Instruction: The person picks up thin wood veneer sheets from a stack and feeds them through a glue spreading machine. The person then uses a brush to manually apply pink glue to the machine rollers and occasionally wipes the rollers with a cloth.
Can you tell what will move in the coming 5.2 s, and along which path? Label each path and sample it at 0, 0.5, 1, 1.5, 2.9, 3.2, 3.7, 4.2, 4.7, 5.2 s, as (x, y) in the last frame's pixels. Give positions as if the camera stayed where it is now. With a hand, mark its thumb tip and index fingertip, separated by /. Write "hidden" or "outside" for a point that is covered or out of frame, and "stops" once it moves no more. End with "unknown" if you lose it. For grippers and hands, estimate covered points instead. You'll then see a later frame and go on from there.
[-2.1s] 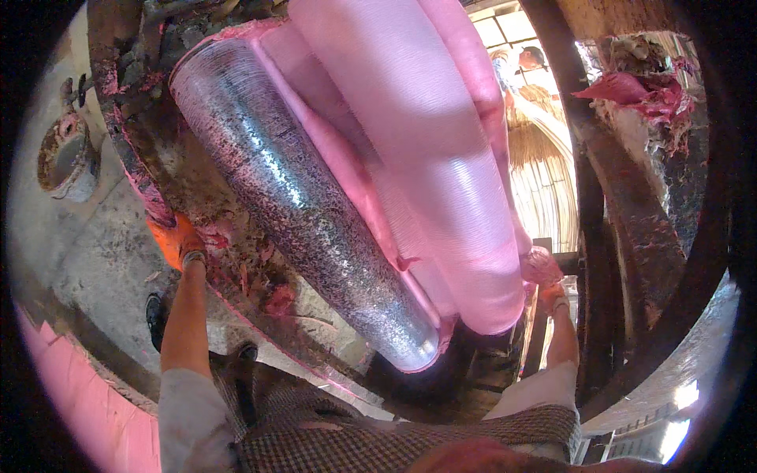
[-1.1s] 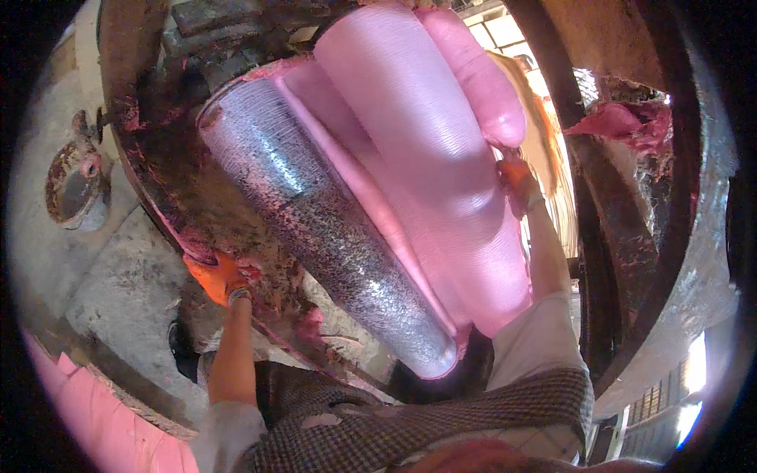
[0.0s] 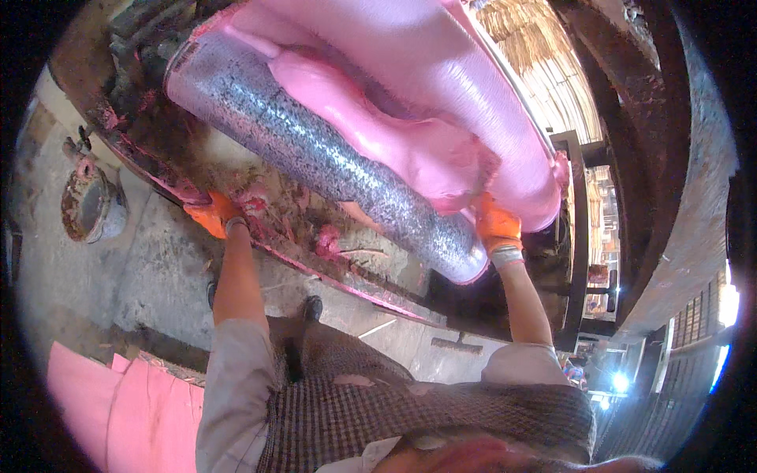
glue-covered hand scraper: (461, 171) (542, 199) (558, 150) (513, 79) (431, 239) (399, 255) (383, 206) (441, 246) (420, 277) (429, 190)
left hand: (211, 187)/(189, 203) (204, 193)/(191, 211) (198, 207)/(183, 220) (199, 213)/(180, 227) (178, 283)/(182, 281) (160, 334)/(167, 349) (170, 279)/(174, 277) (203, 309)/(199, 313) (146, 316)/(149, 324) (97, 282)/(99, 286)
right hand: (477, 212)/(479, 201) (550, 237)/(551, 238) (574, 186)/(576, 183) (509, 104)/(510, 97) (426, 294)/(431, 287) (362, 286)/(371, 280) (402, 249)/(404, 241) (446, 278)/(442, 278) (390, 305)/(396, 303) (361, 219)/(371, 224)

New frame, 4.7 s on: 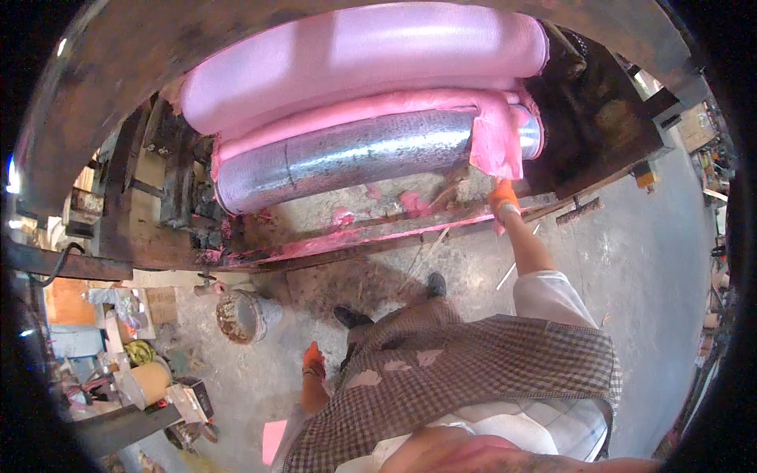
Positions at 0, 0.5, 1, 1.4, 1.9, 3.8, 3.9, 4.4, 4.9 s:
glue-covered hand scraper: (497, 147) (394, 72) (341, 186) (273, 155) (280, 183) hidden hidden hidden hidden
left hand: (313, 342)/(320, 348) (260, 341)/(264, 344) (292, 374)/(296, 380) (257, 307)/(261, 305) (276, 307)/(275, 298) (241, 254)/(249, 258) (241, 255)/(251, 260) (230, 218)/(241, 229) (238, 177)/(254, 180)
right hand: (494, 188)/(500, 184) (380, 132)/(393, 129) (355, 227)/(363, 217) (310, 200)/(315, 186) (293, 222)/(301, 215) outside (363, 463)/(365, 472) (329, 388)/(328, 391) (301, 359)/(318, 365)

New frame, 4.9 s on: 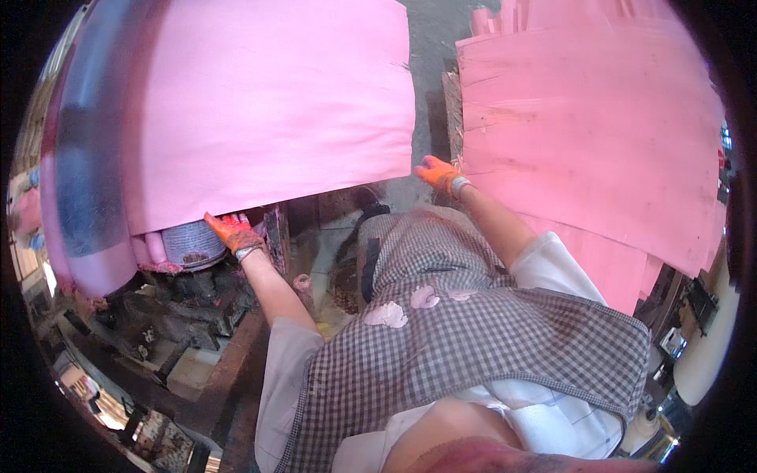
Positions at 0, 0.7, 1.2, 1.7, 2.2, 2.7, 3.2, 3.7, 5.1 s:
pink glued veneer sheet: (272, 106) (437, 46) (597, 151) (604, 130) (604, 130) (604, 130) (604, 130) hidden hidden
pink glued veneer sheet: hidden hidden (371, 96) (371, 96) (258, 123) (346, 70) (625, 68) (622, 115) (617, 143)
left hand: (205, 215)/(214, 206) (470, 61)/(472, 45) (613, 235)/(623, 201) (238, 232)/(230, 227) (202, 227)/(202, 224) (285, 176)/(282, 162) (644, 139)/(659, 106) (217, 207)/(190, 202) (329, 86)/(345, 81)
right hand: (417, 171)/(425, 161) (436, 117)/(447, 101) (584, 192)/(577, 193) (479, 196)/(480, 200) (397, 158)/(405, 147) (371, 188)/(378, 148) (683, 119)/(687, 123) (634, 146)/(645, 150) (366, 145)/(386, 131)

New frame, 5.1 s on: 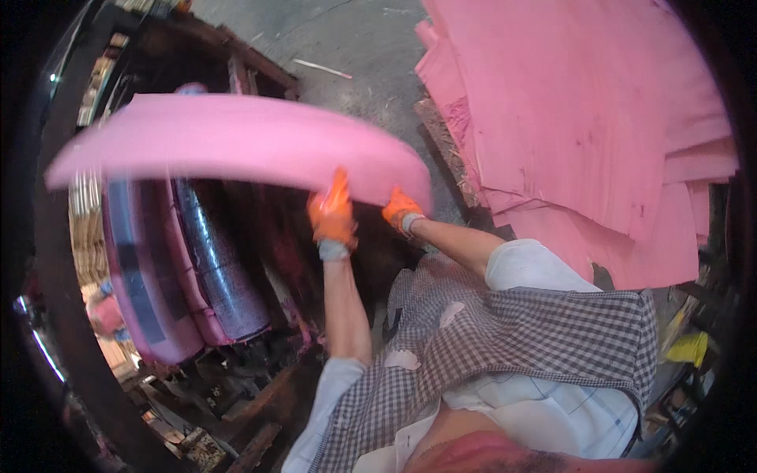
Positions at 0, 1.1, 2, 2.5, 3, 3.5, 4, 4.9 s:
pink glued veneer sheet: (248, 142) (576, 83) (576, 83) (576, 83) hidden hidden hidden hidden
pink glued veneer sheet: hidden (248, 189) (213, 220) (502, 5) (590, 62) (429, 91) (429, 91) hidden
pink glued veneer sheet: hidden hidden hidden (208, 219) (208, 219) (208, 219) (204, 236) (599, 116)
left hand: (328, 183)/(339, 173) (288, 285)/(286, 281) (308, 247)/(307, 236) (622, 142)/(632, 87) (303, 228)/(287, 223) (265, 292)/(270, 293) (289, 259)/(293, 250) (526, 194)/(507, 153)
right hand: (386, 203)/(399, 185) (484, 184)/(488, 185) (399, 229)/(396, 194) (657, 68)/(672, 65) (581, 105)/(592, 104) (428, 204)/(429, 193) (395, 239)/(395, 207) (565, 202)/(565, 203)

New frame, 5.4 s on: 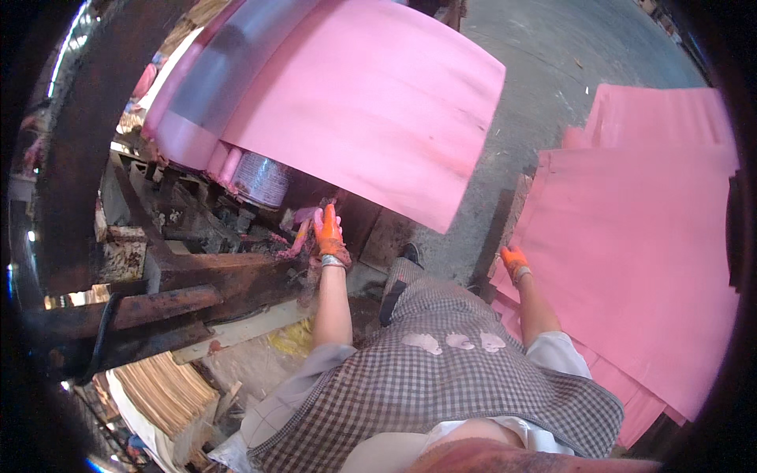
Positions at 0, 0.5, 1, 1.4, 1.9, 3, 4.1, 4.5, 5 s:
pink glued veneer sheet: (373, 112) (359, 110) (563, 54) (699, 281) (683, 270) (683, 270) hidden hidden hidden
pink glued veneer sheet: hidden hidden hidden (462, 98) (462, 98) (449, 81) (675, 258) stops
pink glued veneer sheet: hidden hidden hidden hidden hidden hidden (376, 100) (382, 96) (387, 117)
left hand: (331, 207)/(327, 206) (311, 177)/(318, 175) (595, 194)/(594, 171) (612, 304)/(631, 275) (409, 189)/(394, 176) (429, 188)/(428, 187) (341, 191)/(326, 183) (309, 194)/(305, 194) (326, 195)/(345, 190)
right hand: (506, 251)/(509, 252) (464, 234)/(475, 227) (518, 234)/(529, 226) (702, 327)/(711, 336) (606, 275)/(609, 274) (455, 244)/(476, 233) (521, 283)/(523, 286) (473, 227)/(481, 222) (437, 247)/(456, 224)

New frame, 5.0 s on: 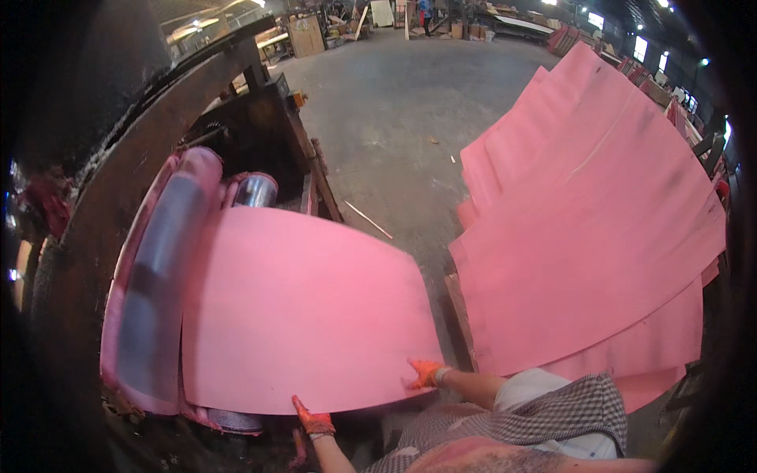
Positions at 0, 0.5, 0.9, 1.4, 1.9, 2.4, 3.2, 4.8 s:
pink glued veneer sheet: (307, 313) (485, 175) (640, 229) (597, 242) (597, 242) (597, 242) hidden hidden
pink glued veneer sheet: hidden (293, 314) (293, 314) (293, 314) (300, 318) (371, 293) (601, 283) hidden
pink glued veneer sheet: hidden hidden hidden hidden hidden hidden (359, 307) (519, 217)
left hand: (296, 397)/(307, 385) (594, 257)/(582, 221) (494, 326)/(481, 302) (293, 402)/(291, 400) (262, 391)/(268, 388) (384, 351)/(385, 339) (451, 332)/(436, 313) (599, 266)/(601, 237)
right hand: (408, 385)/(411, 359) (550, 292)/(562, 280) (644, 268)/(654, 254) (480, 353)/(482, 345) (424, 371)/(428, 358) (412, 370)/(428, 349) (537, 380)/(536, 380) (594, 276)/(607, 265)

